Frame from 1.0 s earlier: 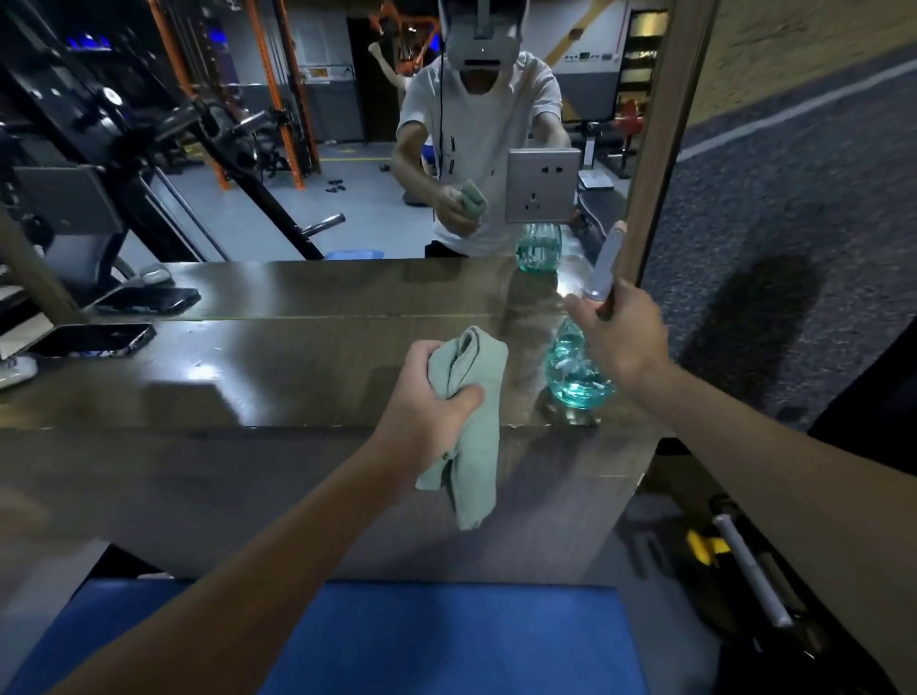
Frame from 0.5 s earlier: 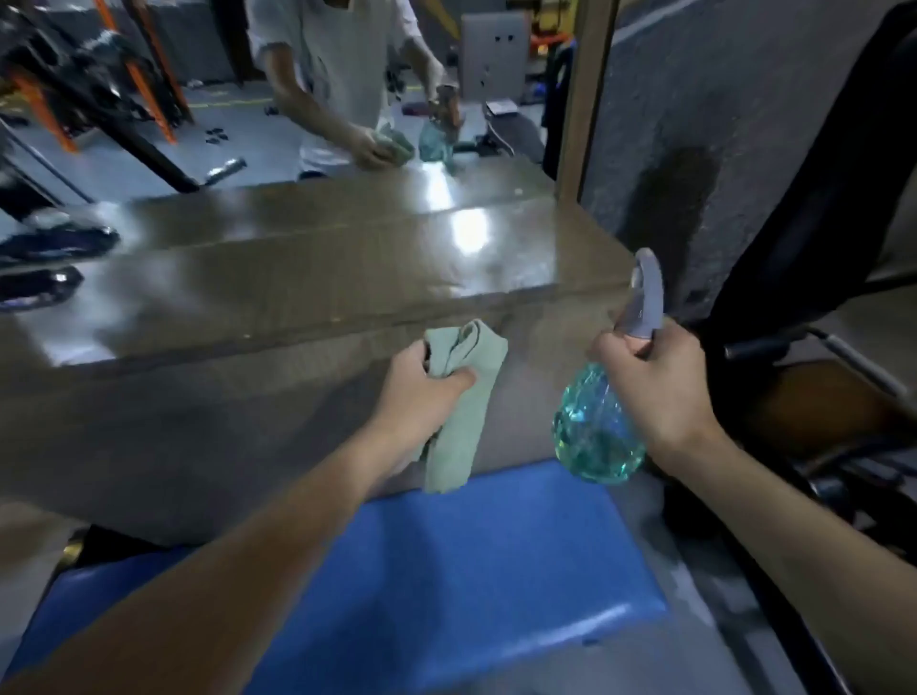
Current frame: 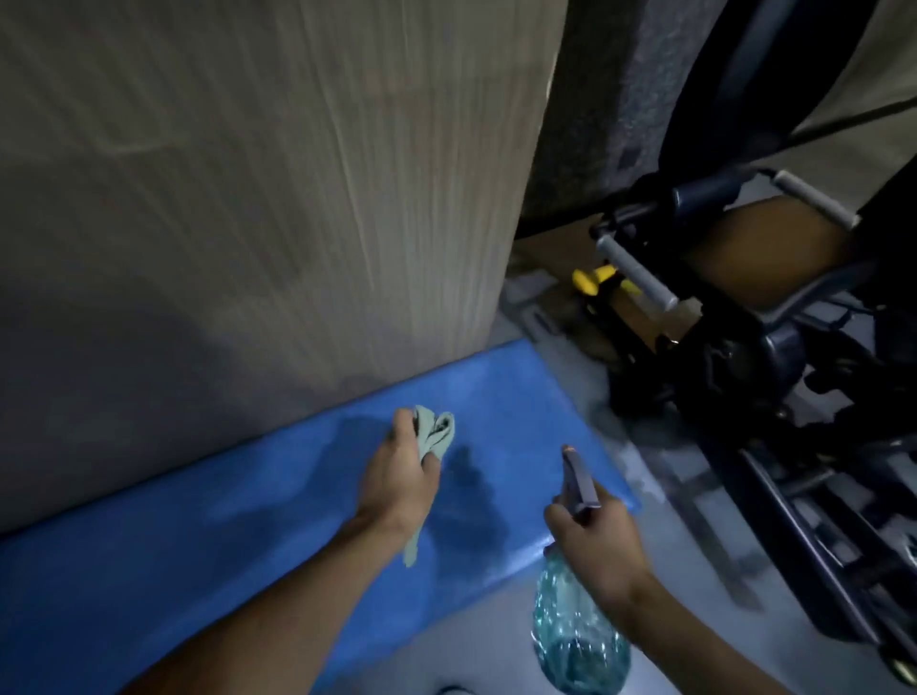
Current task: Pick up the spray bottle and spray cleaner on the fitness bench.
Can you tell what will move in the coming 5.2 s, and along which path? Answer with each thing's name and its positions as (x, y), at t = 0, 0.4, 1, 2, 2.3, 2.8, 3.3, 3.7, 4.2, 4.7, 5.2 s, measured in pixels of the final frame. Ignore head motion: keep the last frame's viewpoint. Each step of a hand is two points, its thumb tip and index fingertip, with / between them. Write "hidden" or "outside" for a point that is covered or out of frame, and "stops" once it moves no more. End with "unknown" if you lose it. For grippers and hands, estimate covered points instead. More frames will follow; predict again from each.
teal spray bottle: (580, 595) (548, 591) (480, 625) outside outside outside outside outside outside outside outside
light green towel: (426, 456) (426, 499) (325, 538) (96, 686) outside outside outside outside outside outside hidden
left hand: (425, 451)/(416, 426) (447, 511)/(445, 470) (362, 519)/(339, 487) (152, 652)/(138, 600) outside/(40, 661) outside outside outside outside outside unknown
right hand: (546, 511)/(554, 507) (525, 507)/(529, 505) (456, 549)/(463, 560) (255, 644)/(263, 646) outside/(148, 694) outside outside outside outside outside unknown

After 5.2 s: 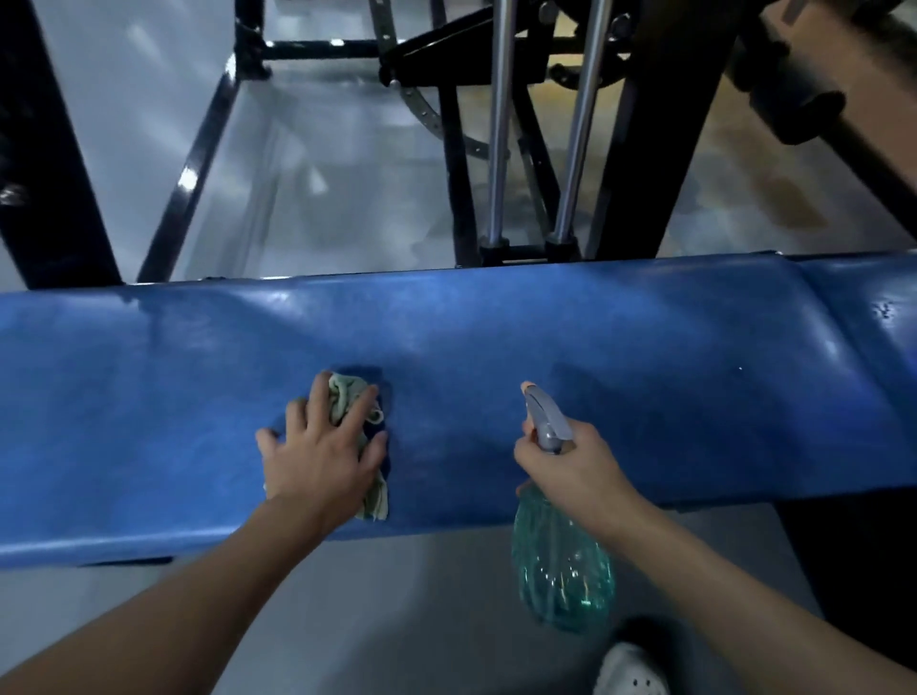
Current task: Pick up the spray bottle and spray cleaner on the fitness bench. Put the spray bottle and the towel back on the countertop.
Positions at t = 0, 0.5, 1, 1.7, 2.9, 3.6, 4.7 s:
teal spray bottle: (560, 530) (417, 545) (285, 539) (86, 531) (26, 514) hidden hidden
light green towel: (344, 444) (202, 477) (102, 499) outside outside hidden hidden
left hand: (380, 433)/(368, 397) (237, 460)/(220, 422) (135, 475)/(114, 434) outside outside unknown
right hand: (523, 445)/(539, 455) (374, 470)/(383, 473) (235, 472)/(256, 472) (14, 475)/(23, 483) outside unknown

